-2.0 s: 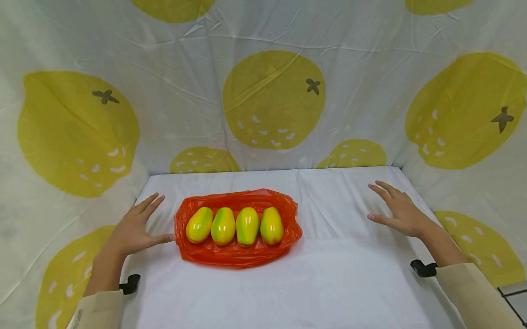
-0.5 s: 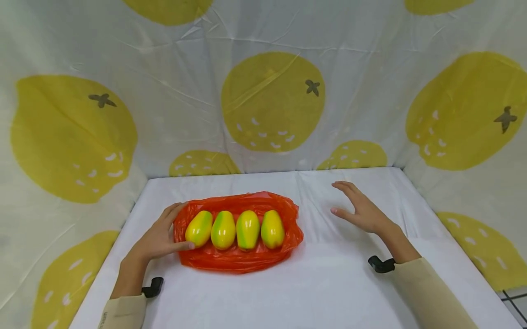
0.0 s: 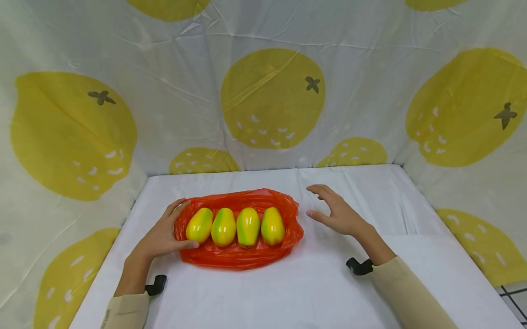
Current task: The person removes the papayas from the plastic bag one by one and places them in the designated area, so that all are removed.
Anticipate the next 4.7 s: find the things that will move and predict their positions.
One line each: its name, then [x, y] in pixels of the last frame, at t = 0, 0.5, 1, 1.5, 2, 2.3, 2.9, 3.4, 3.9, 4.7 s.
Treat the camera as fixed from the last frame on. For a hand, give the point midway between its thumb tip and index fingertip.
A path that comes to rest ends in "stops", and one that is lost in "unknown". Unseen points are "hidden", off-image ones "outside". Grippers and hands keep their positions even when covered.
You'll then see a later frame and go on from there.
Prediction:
yellow-green papaya: [273, 226] [273, 226] [273, 226] [273, 226] [271, 225] [273, 223] [277, 218] [286, 210] [299, 207] [316, 210]
right hand: [302, 202] [277, 210] [267, 219] [268, 222] [265, 224] [265, 223] [270, 218] [280, 209] [294, 206] [311, 209]

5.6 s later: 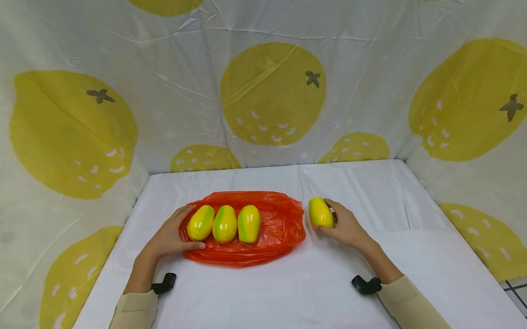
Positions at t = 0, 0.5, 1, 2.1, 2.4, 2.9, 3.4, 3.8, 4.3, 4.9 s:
right hand: [315, 214] [316, 215] [317, 215] [320, 205] [320, 200] [320, 200] [317, 200] [308, 199] [295, 203] [278, 207]

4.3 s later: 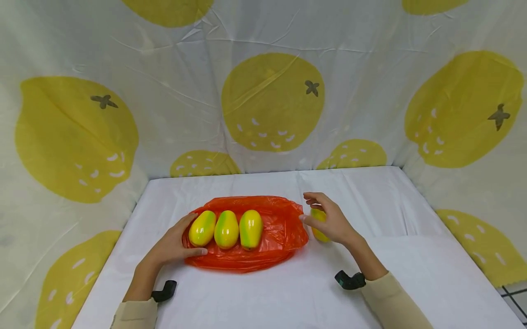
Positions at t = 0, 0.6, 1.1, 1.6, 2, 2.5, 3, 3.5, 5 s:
yellow-green papaya: [251, 228] [251, 228] [251, 228] [251, 228] [251, 228] [250, 228] [253, 226] [256, 225] [282, 215]
right hand: [297, 207] [280, 210] [266, 218] [259, 219] [252, 222] [245, 228] [248, 226] [250, 225] [278, 213]

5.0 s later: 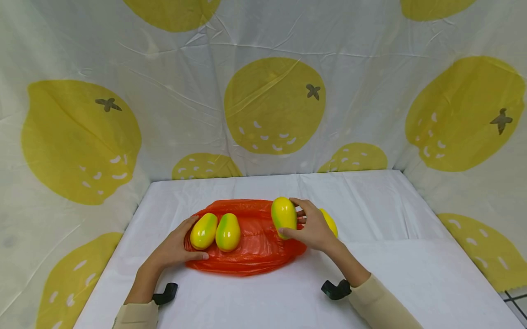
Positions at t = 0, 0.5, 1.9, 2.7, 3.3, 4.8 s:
yellow-green papaya: [284, 218] [295, 215] [328, 210] [343, 210] [348, 214] [346, 221]
right hand: [279, 216] [291, 213] [324, 207] [340, 205] [345, 210] [342, 216]

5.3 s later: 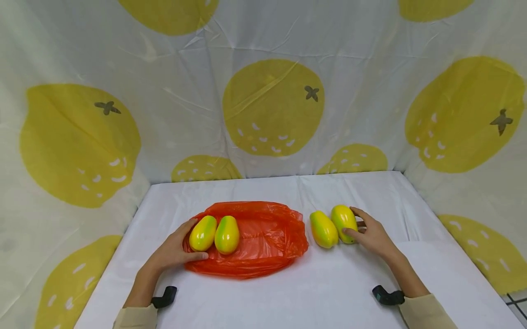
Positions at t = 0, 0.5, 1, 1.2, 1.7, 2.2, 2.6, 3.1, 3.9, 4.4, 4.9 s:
right hand: [342, 218] [341, 218] [344, 215] [346, 212] [345, 207] [334, 202] [322, 199] [308, 201] [281, 204] [264, 211] [251, 218]

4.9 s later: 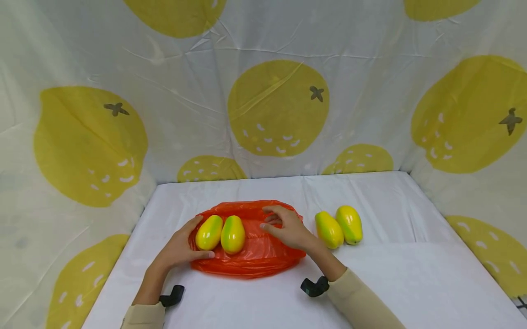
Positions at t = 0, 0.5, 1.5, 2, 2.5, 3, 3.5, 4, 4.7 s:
yellow-green papaya: [233, 235] [233, 235] [233, 235] [235, 232] [239, 230] [247, 226] [255, 223] [268, 217] [285, 211]
right hand: [256, 218] [244, 222] [228, 233] [227, 237] [233, 232] [241, 228] [250, 224] [263, 218] [281, 212]

